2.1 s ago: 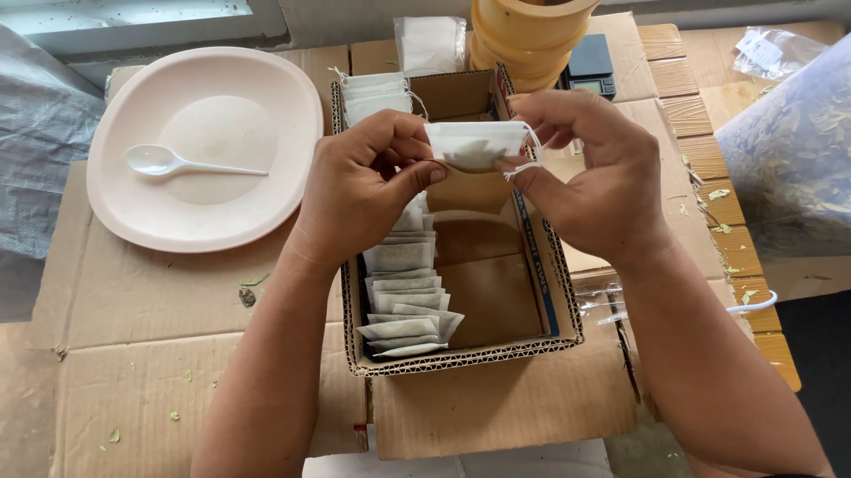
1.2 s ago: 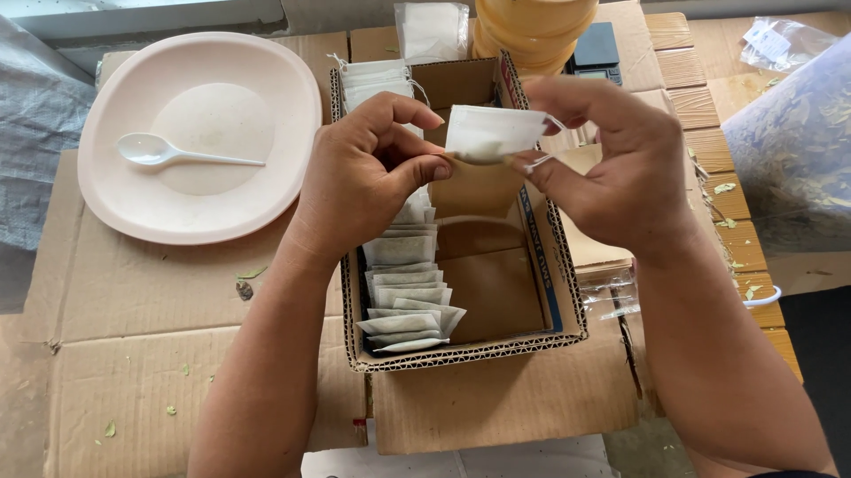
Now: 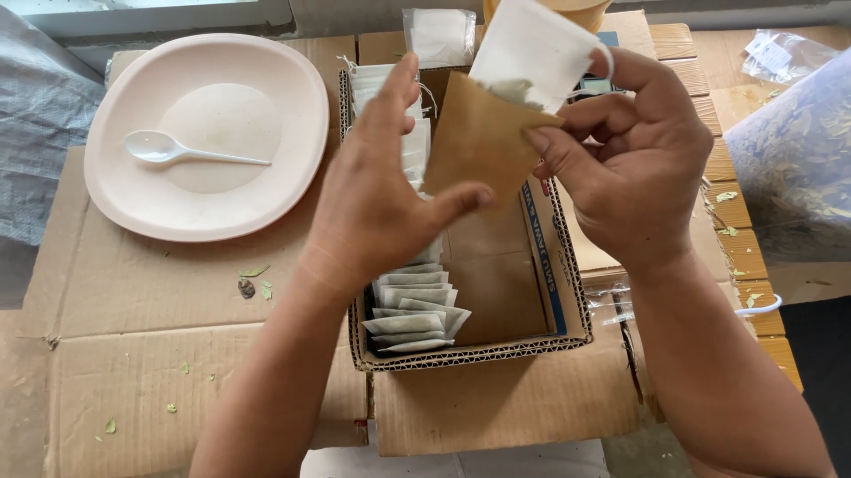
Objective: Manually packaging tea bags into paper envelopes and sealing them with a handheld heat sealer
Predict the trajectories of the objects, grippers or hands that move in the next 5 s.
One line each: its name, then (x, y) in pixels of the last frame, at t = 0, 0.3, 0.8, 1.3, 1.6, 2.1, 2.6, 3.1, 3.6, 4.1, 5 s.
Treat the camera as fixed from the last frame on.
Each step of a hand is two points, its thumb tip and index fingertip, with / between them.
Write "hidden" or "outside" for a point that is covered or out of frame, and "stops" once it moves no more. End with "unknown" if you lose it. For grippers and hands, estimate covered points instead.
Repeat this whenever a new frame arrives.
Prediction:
white tea bag with string: (529, 58) (518, 79) (551, 53) (537, 65) (545, 53) (537, 72) (557, 117) (556, 119) (542, 118) (543, 122) (529, 122)
brown paper envelope: (485, 142) (477, 154) (494, 134) (484, 134) (484, 127) (487, 150) (497, 166) (501, 166) (503, 163) (498, 160) (496, 160)
left hand: (495, 196)/(404, 59) (521, 221)/(409, 59) (518, 214)/(465, 49) (518, 189)/(450, 107) (532, 200)/(441, 33) (540, 223)/(427, 54) (510, 232)/(472, 76) (517, 234)/(481, 77) (525, 239)/(476, 75) (512, 225)/(479, 78) (502, 233)/(475, 75)
right hand: (528, 130)/(585, 71) (516, 152)/(577, 105) (529, 131)/(578, 100) (527, 133)/(582, 106) (529, 132)/(587, 100) (517, 153)/(570, 125) (570, 117)/(603, 88) (560, 132)/(599, 103) (539, 146)/(579, 111) (562, 133)/(583, 107) (541, 135)/(561, 115)

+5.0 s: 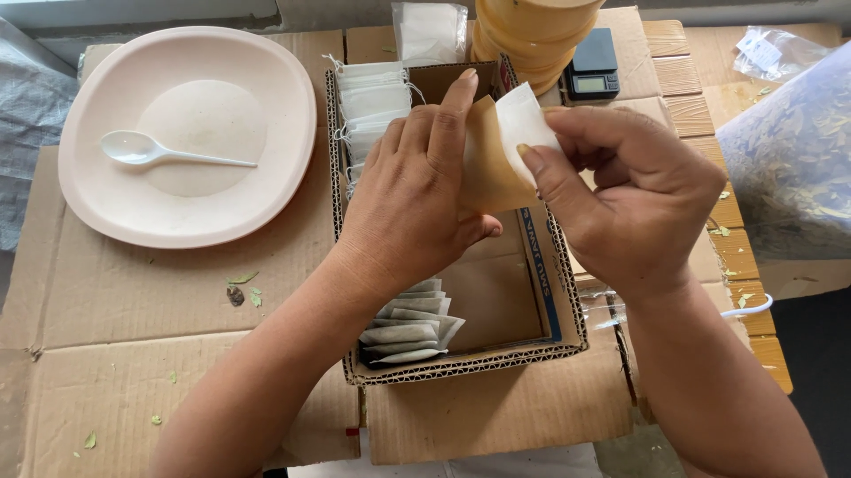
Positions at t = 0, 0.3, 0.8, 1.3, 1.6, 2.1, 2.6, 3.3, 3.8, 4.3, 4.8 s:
white tea bag with string: (523, 127) (524, 124) (516, 120) (500, 123) (502, 122) (506, 117) (510, 117) (508, 122) (506, 131) (525, 144) hidden
brown paper envelope: (488, 165) (487, 163) (481, 156) (469, 150) (470, 151) (473, 147) (477, 152) (476, 153) (475, 149) (490, 142) (489, 147)
left hand: (495, 238)/(466, 78) (500, 232)/(457, 74) (501, 223)/(453, 71) (495, 216)/(439, 61) (494, 216)/(440, 64) (488, 213)/(439, 59) (494, 223)/(446, 64) (491, 222)/(444, 64) (493, 215)/(449, 63) (483, 204)/(472, 70) (488, 213)/(467, 77)
right hand: (535, 141)/(554, 120) (538, 138)/(562, 114) (530, 147)/(545, 117) (515, 151)/(529, 127) (529, 150)/(535, 132) (540, 141)/(547, 124) (533, 145)/(547, 122) (531, 147)/(544, 133) (509, 156)/(525, 133) (485, 177)/(578, 55) (501, 165)/(593, 53)

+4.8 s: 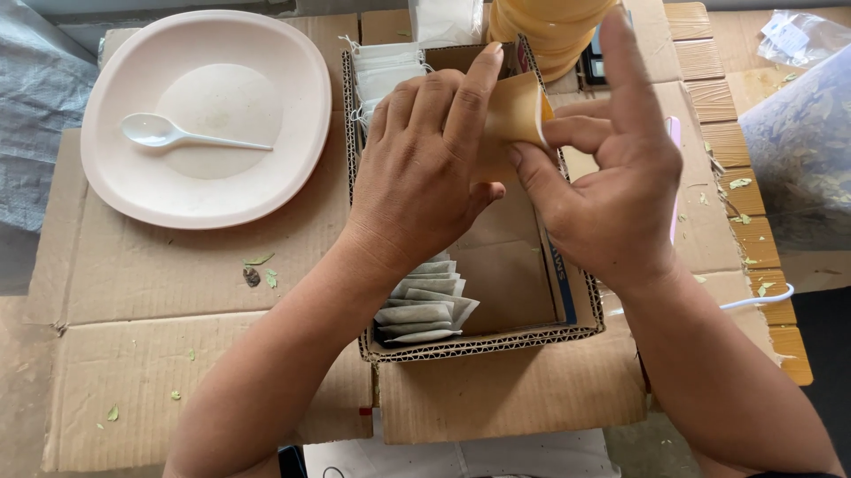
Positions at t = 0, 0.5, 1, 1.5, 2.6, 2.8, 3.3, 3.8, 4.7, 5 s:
brown paper envelope: (508, 125) (513, 127) (514, 132) (504, 124) (507, 138) (514, 146) (500, 131) (497, 132) (511, 140) (509, 152)
left hand: (504, 195)/(488, 52) (505, 195)/(493, 57) (501, 179)/(494, 61) (517, 190)/(476, 49) (518, 209)/(486, 65) (526, 216)/(498, 71) (530, 191)/(475, 60) (536, 199)/(476, 78) (510, 137)/(491, 89) (507, 150)/(484, 93)
right hand: (520, 143)/(618, 25) (505, 152)/(610, 25) (508, 157)/(604, 30) (519, 146)/(586, 41) (553, 117)/(566, 117) (543, 121)/(578, 99) (510, 175)/(538, 128) (516, 155)/(536, 155) (537, 124)/(550, 78) (532, 129)/(555, 87)

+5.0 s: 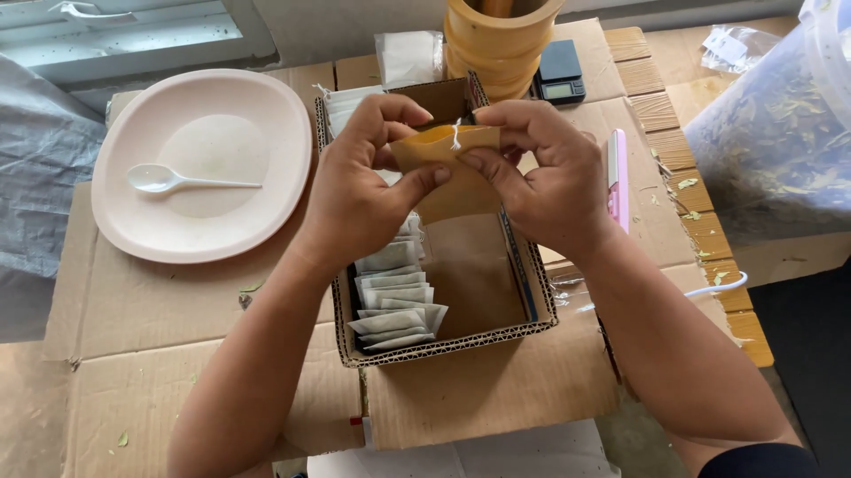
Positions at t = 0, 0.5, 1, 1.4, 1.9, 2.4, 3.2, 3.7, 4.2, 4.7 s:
left hand: (449, 173)/(424, 128) (440, 164)/(423, 144) (444, 165)/(426, 142) (452, 171)/(456, 154) (451, 197)/(426, 176) (462, 205)/(415, 79) (448, 197)/(458, 144) (447, 187)/(450, 145) (454, 183)/(458, 163) (443, 174)/(417, 175)
right hand: (470, 154)/(483, 118) (470, 150)/(474, 136) (467, 151)/(481, 108) (464, 162)/(477, 147) (470, 163)/(481, 153) (487, 150)/(472, 134) (469, 185)/(454, 172) (464, 165)/(465, 150) (459, 173)/(460, 165) (468, 153)/(456, 145)

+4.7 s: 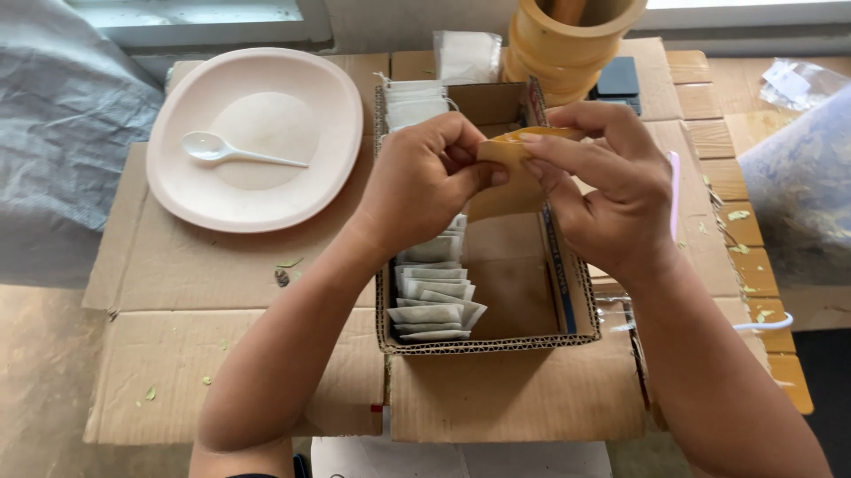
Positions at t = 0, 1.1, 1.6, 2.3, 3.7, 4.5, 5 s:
brown paper envelope: (509, 175) (512, 173) (519, 175) (518, 193) (515, 177) (504, 176) (508, 179)
left hand: (505, 174)/(480, 172) (495, 168)/(473, 156) (510, 178)/(483, 170) (508, 161)/(496, 181) (498, 159)/(492, 143) (502, 154)/(491, 136) (497, 146)/(495, 135)
right hand: (537, 156)/(528, 145) (541, 157)/(560, 127) (568, 136)/(574, 137) (565, 146)/(591, 114) (551, 144)/(565, 133) (538, 146)/(546, 138) (537, 148)/(541, 139)

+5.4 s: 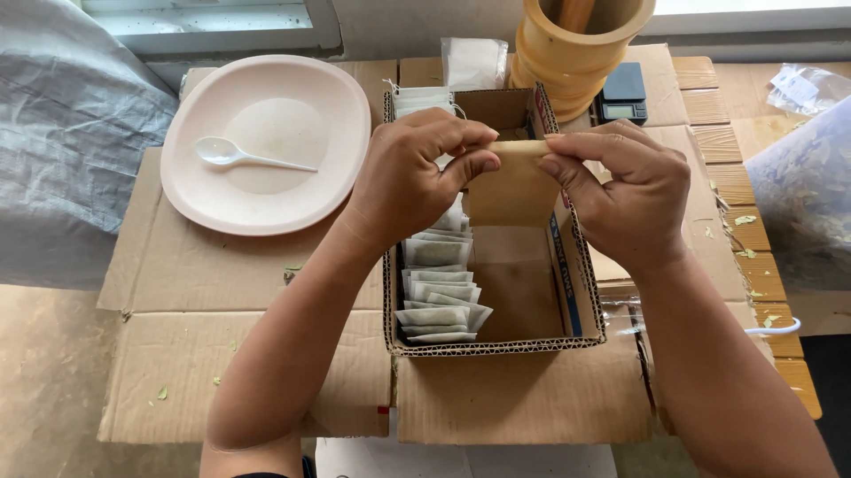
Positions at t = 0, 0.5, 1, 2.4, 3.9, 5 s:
brown paper envelope: (513, 185) (524, 207) (513, 190) (522, 174) (516, 165) (498, 221)
left hand: (498, 158)/(494, 137) (503, 169)/(497, 132) (487, 140)/(468, 128) (498, 153)/(470, 142) (502, 151)/(507, 132) (470, 236)/(486, 215)
right hand: (545, 151)/(552, 143) (557, 154)/(571, 144) (550, 152)/(566, 148) (550, 160)/(567, 145) (532, 157)/(539, 145) (504, 245)/(501, 211)

